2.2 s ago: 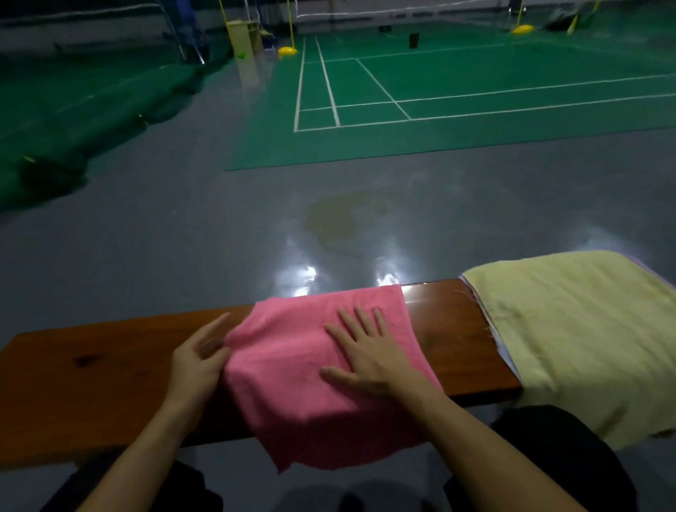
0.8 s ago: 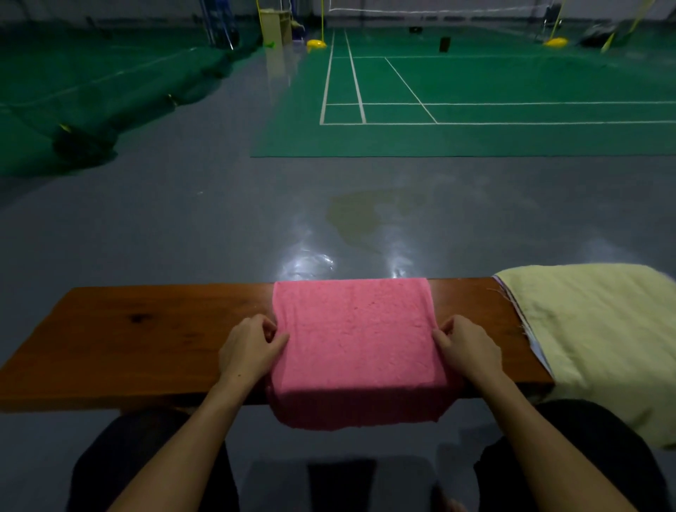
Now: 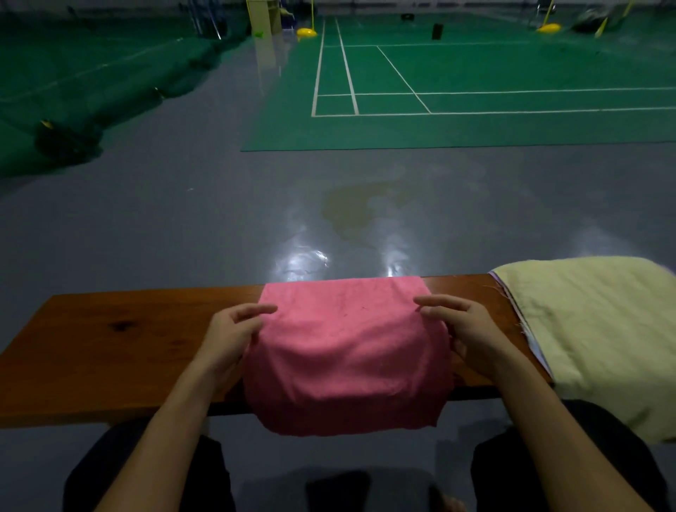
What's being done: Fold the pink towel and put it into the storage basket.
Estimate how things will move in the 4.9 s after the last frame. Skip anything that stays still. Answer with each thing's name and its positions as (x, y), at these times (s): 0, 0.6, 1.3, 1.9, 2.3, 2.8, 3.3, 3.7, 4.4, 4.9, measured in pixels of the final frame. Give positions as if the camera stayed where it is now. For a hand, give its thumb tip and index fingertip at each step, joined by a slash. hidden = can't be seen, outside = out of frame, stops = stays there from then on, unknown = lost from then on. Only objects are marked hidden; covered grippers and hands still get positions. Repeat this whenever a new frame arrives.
pink towel: (348, 354) (352, 343) (343, 277) (357, 391) (343, 350) (339, 350) (339, 344) (341, 347) (322, 341) (326, 354)
left hand: (268, 324)/(275, 310) (236, 272)/(232, 246) (191, 162)/(185, 172) (227, 244)/(220, 250) (246, 275)/(247, 281) (263, 286)/(259, 267) (317, 354)/(306, 319) (310, 353)/(297, 318) (384, 323)/(390, 301) (363, 316)/(375, 314)
right hand: (422, 315)/(416, 303) (460, 265)/(463, 237) (488, 191)/(491, 201) (474, 258)/(484, 272) (414, 268)/(417, 285) (404, 266)/(415, 256) (364, 349)/(369, 316) (402, 343)/(421, 316) (389, 330)/(397, 323) (387, 351)/(389, 328)

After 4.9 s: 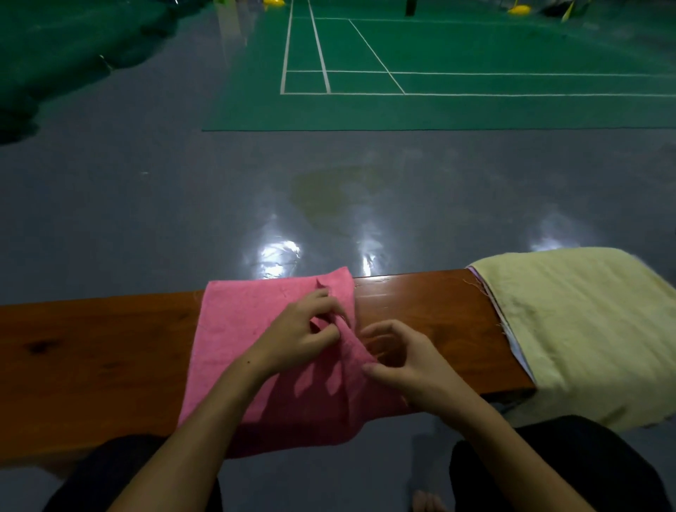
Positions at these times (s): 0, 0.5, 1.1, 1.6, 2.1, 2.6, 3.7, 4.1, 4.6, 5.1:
pink towel: (290, 375) (302, 367) (286, 368) (276, 370) (297, 363) (303, 392) (299, 370) (305, 367) (306, 357) (311, 357)
left hand: (333, 327)/(347, 324) (317, 328)/(325, 328) (280, 316)/(311, 318) (265, 310)/(288, 321) (282, 298)/(263, 299) (247, 263)/(209, 210) (262, 271)/(263, 268) (265, 274)/(268, 259) (304, 383)/(293, 341) (332, 394)/(299, 329)
right hand: (361, 368)/(363, 340) (394, 330)/(388, 324) (340, 335)/(338, 329) (331, 325)/(329, 315) (365, 287)/(365, 265) (408, 270)/(406, 258) (335, 260)/(341, 265) (340, 268)/(341, 265) (328, 381)/(340, 370) (328, 325)/(320, 302)

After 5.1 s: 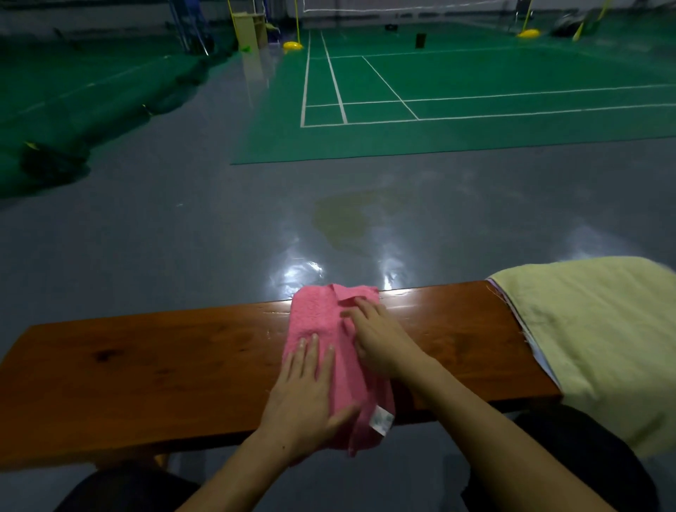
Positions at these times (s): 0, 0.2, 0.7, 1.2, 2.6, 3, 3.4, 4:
pink towel: (339, 364) (340, 363) (345, 364) (339, 357) (337, 345) (336, 339) (347, 377) (350, 370)
left hand: (361, 397)/(328, 338) (372, 418)/(328, 339) (341, 391)/(318, 351) (331, 356)/(315, 320) (301, 399)/(301, 386) (299, 369)/(296, 340) (312, 389)/(315, 358) (317, 324)/(315, 326)
right hand: (354, 335)/(346, 314) (355, 338)/(352, 302) (378, 391)/(375, 342) (342, 369)/(350, 326) (369, 378)/(379, 372) (373, 362)/(377, 369) (379, 360)/(376, 373) (381, 335)/(376, 333)

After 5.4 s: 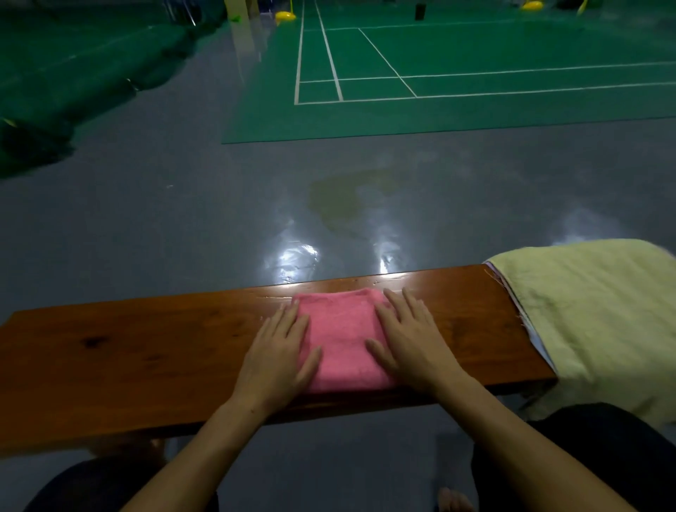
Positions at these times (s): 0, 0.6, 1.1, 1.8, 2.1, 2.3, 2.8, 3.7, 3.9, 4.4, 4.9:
pink towel: (342, 340) (338, 333) (338, 315) (340, 352) (336, 352) (336, 349) (329, 354) (296, 336) (270, 328) (109, 368) outside
left hand: (319, 346)/(306, 311) (311, 395)/(312, 351) (300, 352)/(304, 335) (300, 340)/(295, 341) (307, 344)/(301, 322) (325, 355)/(318, 328) (315, 344)/(295, 336) (282, 308)/(267, 309) (253, 298)/(236, 298) (98, 312)/(92, 312) outside
right hand: (366, 335)/(377, 297) (371, 376)/(360, 340) (377, 345)/(372, 329) (368, 332)/(382, 332) (364, 329)/(375, 307) (333, 373)/(334, 335) (349, 345)/(356, 327) (299, 345)/(308, 338) (297, 341)/(297, 321) (199, 355)/(206, 328) outside

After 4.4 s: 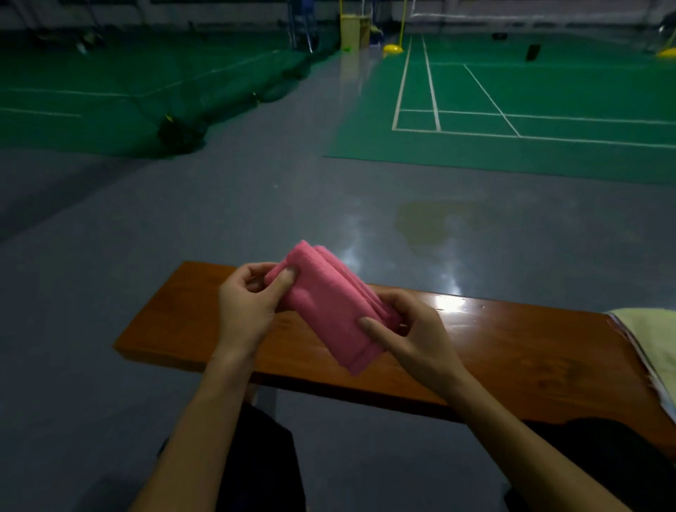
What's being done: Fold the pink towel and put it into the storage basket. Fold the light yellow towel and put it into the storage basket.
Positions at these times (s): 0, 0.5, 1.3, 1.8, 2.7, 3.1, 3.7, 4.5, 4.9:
pink towel: (333, 306) outside outside outside outside hidden hidden hidden hidden
light yellow towel: (655, 343) (655, 343) (655, 343) (655, 343) (655, 343) (655, 343) (655, 343) outside outside
left hand: (294, 268)/(280, 268) outside outside outside (5, 509)/outside (222, 333)/(229, 339) (631, 358)/(624, 366) outside (593, 321)/(587, 322)
right hand: (361, 320)/(365, 301) (72, 438)/(76, 401) outside outside (82, 484)/(79, 478) (328, 348)/(324, 341) outside outside (658, 354)/(663, 361)

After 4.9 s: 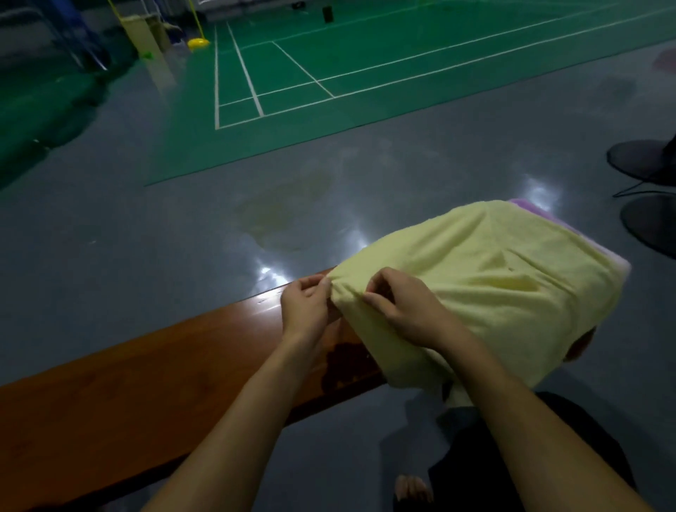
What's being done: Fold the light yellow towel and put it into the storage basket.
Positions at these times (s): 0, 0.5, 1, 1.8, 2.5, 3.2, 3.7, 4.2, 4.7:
light yellow towel: (481, 290) (231, 381) (183, 392) (170, 407) (163, 401) (71, 451) (4, 384) outside outside
left hand: (326, 280)/(327, 282) (145, 367)/(149, 361) (109, 367)/(105, 353) (141, 387)/(121, 381) (129, 383)/(109, 369) (23, 406)/(28, 347) outside outside outside
right hand: (363, 292)/(370, 295) (253, 374)/(257, 331) (233, 354)/(242, 319) (298, 332)/(305, 323) (284, 316)/(286, 318) (283, 319)/(267, 284) (231, 213)/(235, 180) (220, 195)/(230, 161) (233, 213)/(260, 213)

